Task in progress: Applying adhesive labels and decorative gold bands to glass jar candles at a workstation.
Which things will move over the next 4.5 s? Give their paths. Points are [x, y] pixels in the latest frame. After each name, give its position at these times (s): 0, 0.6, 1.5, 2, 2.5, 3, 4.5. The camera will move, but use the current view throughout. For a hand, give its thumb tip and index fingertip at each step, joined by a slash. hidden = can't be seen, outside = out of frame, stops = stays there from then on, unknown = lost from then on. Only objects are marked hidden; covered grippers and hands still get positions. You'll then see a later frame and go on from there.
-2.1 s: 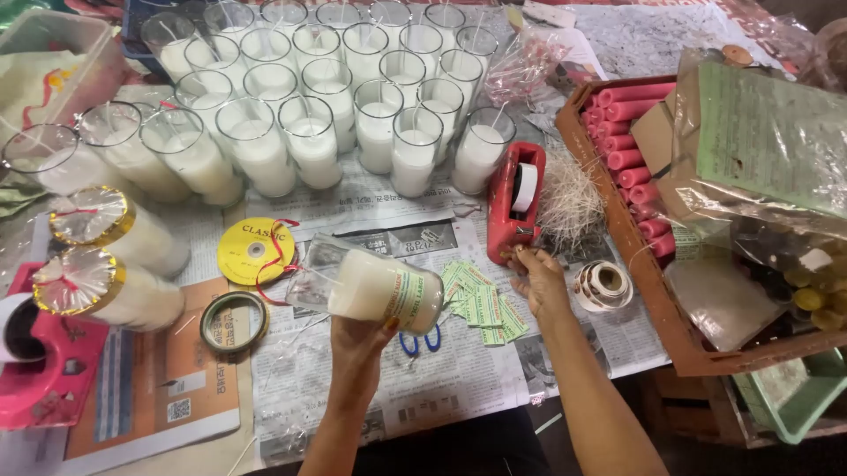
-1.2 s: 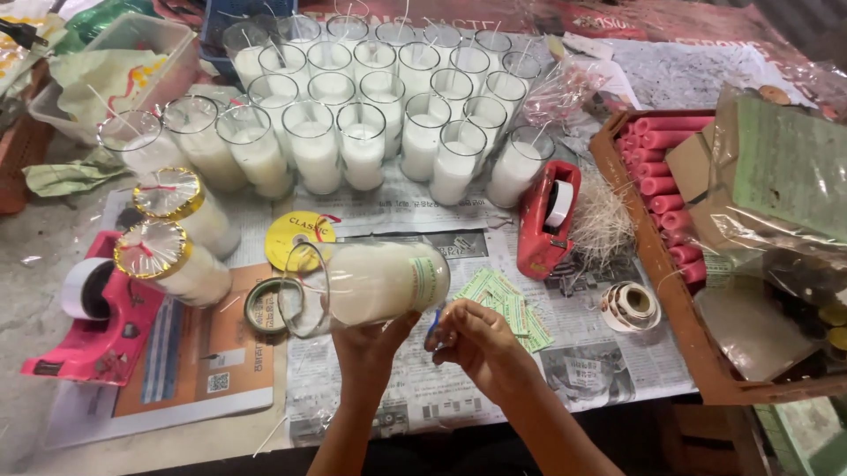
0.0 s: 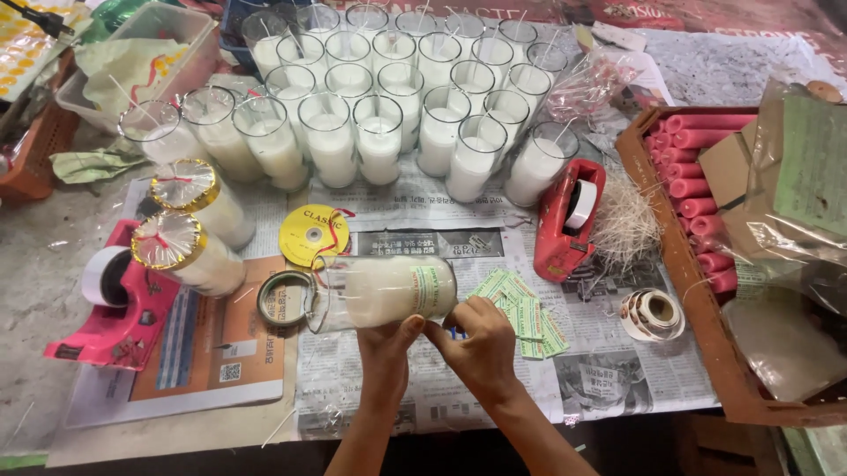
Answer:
glass jar candle with green label: [384, 292] [426, 262] stops
white sticker roll: [652, 315] [652, 315] [652, 315] [652, 315] [652, 315] [652, 306] [541, 298]
left hand: [422, 316]/[403, 283] [430, 300]/[420, 243] [281, 323]/[282, 308] [284, 334]/[283, 322] [286, 318]/[281, 305] [312, 320]/[310, 310] [518, 327]/[523, 311]
right hand: [421, 320]/[456, 333] [472, 369]/[473, 358] [466, 377]/[466, 373] [541, 365]/[541, 361] [666, 314]/[658, 307] [638, 326]/[648, 320] [523, 319]/[522, 315]

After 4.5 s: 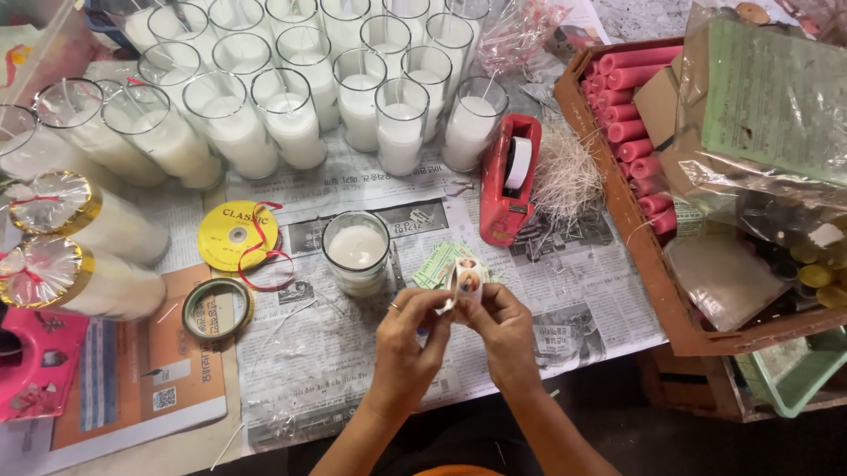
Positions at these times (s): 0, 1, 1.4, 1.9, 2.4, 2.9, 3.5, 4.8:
glass jar candle with green label: [357, 253] [357, 253] [357, 253] [357, 253] [357, 253] [357, 253] [357, 253] [367, 303]
white sticker roll: [467, 282] [453, 295] [456, 295] [477, 297] [608, 264] stops
small round sticker: hidden hidden hidden [435, 286] [420, 293] [410, 315] [417, 320] [385, 279]
left hand: [452, 313]/[455, 296] [448, 312]/[450, 297] [448, 311]/[447, 302] [429, 299]/[431, 290] [420, 300]/[415, 294] [395, 330]/[403, 315] [407, 349]/[396, 333] [346, 258]/[360, 256]
right hand: [461, 301]/[461, 295] [453, 321]/[448, 314] [451, 321]/[449, 316] [473, 326]/[474, 315] [592, 281]/[599, 280] [425, 321]/[413, 325] [434, 317]/[429, 314] [391, 270]/[396, 275]

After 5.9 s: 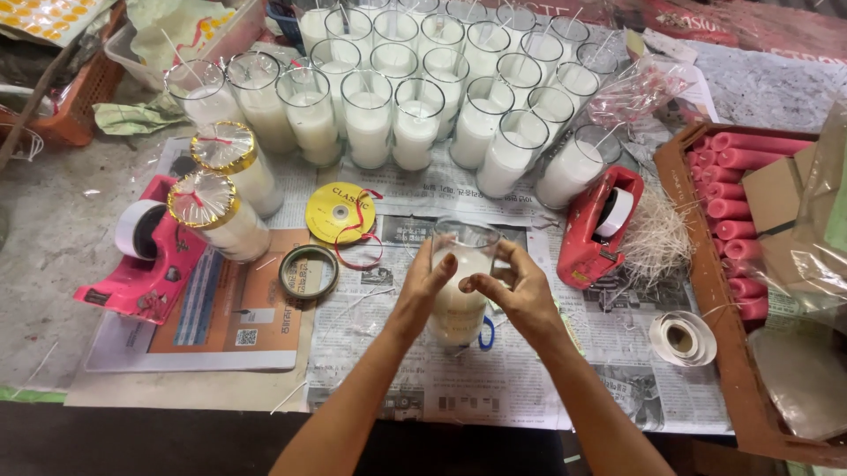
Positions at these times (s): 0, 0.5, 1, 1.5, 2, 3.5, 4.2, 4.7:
glass jar candle with green label: [461, 283] [461, 243] stops
gold tape roll: [308, 272] [308, 272] [308, 272] [308, 272] [308, 272] [374, 333] [421, 354] [428, 349]
left hand: [468, 257]/[463, 239] [451, 258]/[436, 222] [374, 308]/[374, 289] [331, 294]/[328, 275] [315, 355]/[324, 342] [343, 358]/[361, 340] [383, 352]/[401, 344] [397, 352]/[416, 340]
right hand: [467, 278]/[484, 244] [446, 271]/[485, 213] [521, 349]/[530, 317] [508, 363]/[506, 343] [486, 383]/[479, 371] [458, 359]/[440, 341] [458, 358]/[434, 350] [463, 347]/[444, 344]

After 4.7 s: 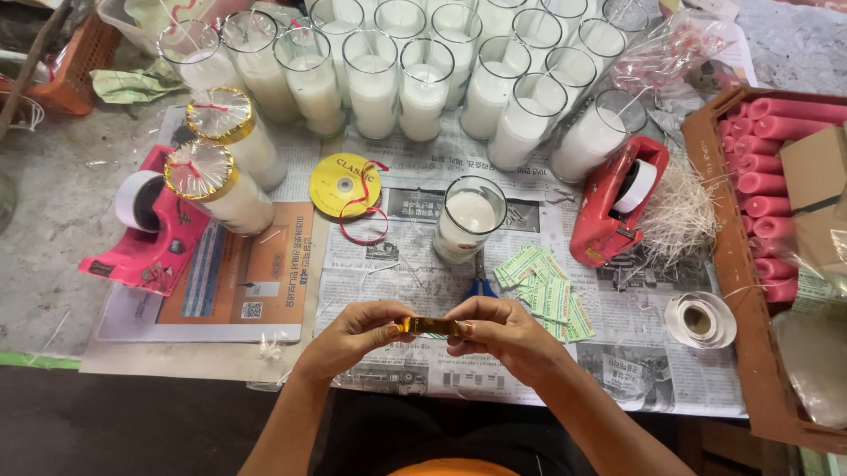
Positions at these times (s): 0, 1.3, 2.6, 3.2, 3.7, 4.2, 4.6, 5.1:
gold tape roll: [430, 327] [426, 302] [412, 261] [386, 205] [390, 206] stops
left hand: [399, 328]/[418, 316] [433, 331]/[435, 320] [428, 292]/[418, 296] [413, 232]/[398, 230] [416, 232]/[403, 229] stops
right hand: [466, 325]/[448, 321] [469, 298]/[463, 292] [496, 258]/[500, 257] [504, 243]/[510, 249] [506, 244]/[513, 249] [509, 240]/[516, 245] [511, 227]/[516, 231] [507, 216]/[515, 215]

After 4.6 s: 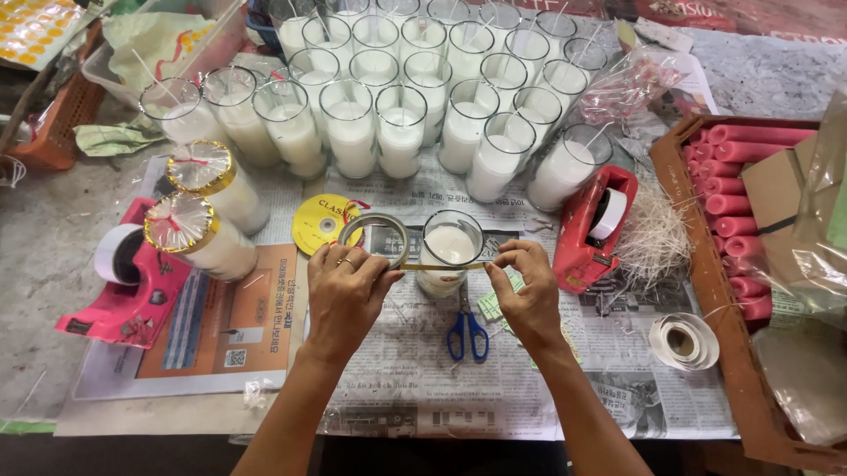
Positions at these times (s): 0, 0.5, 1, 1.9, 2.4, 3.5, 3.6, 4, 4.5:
glass jar candle with green label: [449, 251] [449, 251] [449, 251] [443, 282] [440, 299] [440, 289] [442, 291] [437, 295] [434, 292]
gold tape roll: [373, 243] [375, 245] [374, 253] [364, 276] [366, 273] [362, 289] [364, 284] [346, 237] [378, 240]
left hand: [400, 271]/[387, 268] [401, 274]/[387, 270] [401, 281]/[387, 277] [393, 305]/[378, 304] [396, 303]/[381, 302] [406, 309]/[389, 312] [403, 314]/[383, 310] [371, 267]/[353, 262] [400, 269]/[385, 259]
right hand: [490, 265]/[495, 268] [486, 254]/[493, 252] [491, 244]/[490, 247] [421, 309]/[463, 246] [421, 332]/[459, 266] [409, 312]/[464, 267] [408, 316]/[465, 267] [412, 323]/[458, 260] [428, 331]/[443, 254]

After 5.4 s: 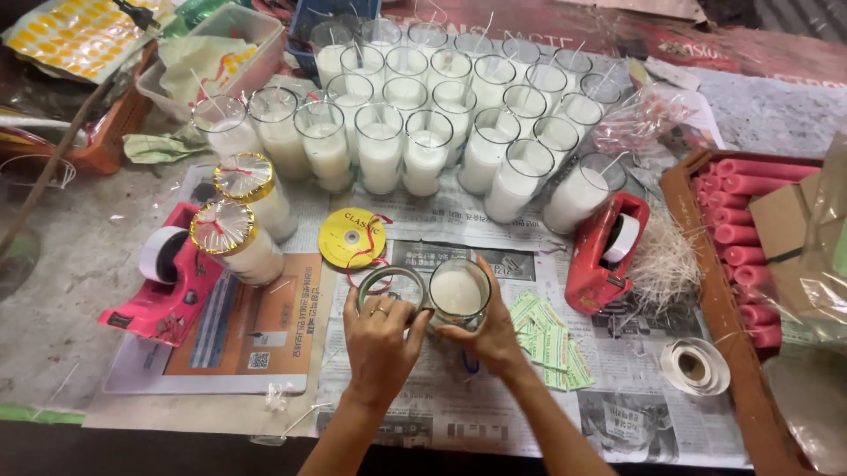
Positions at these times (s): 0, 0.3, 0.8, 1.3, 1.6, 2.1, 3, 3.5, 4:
glass jar candle with green label: [458, 296] [447, 290] [448, 292] [447, 295] [448, 294] [447, 296] [437, 303] [442, 303] [436, 307]
gold tape roll: [390, 294] [379, 331] [366, 303] [372, 248] [391, 246] [391, 263] [328, 283] [385, 239] [380, 270]
left hand: [430, 311]/[415, 316] [427, 358]/[409, 355] [397, 336]/[380, 330] [397, 274]/[379, 268] [414, 272]/[396, 267] [419, 296]/[398, 291] [354, 316]/[342, 310] [403, 265]/[392, 259] [402, 296]/[390, 290]
right hand: [436, 330]/[480, 257] [418, 315]/[472, 267] [421, 315]/[473, 270] [420, 319]/[472, 266] [429, 324]/[463, 261] [452, 336]/[479, 271] [412, 328]/[464, 274] [427, 335]/[456, 266] [444, 339]/[436, 265]

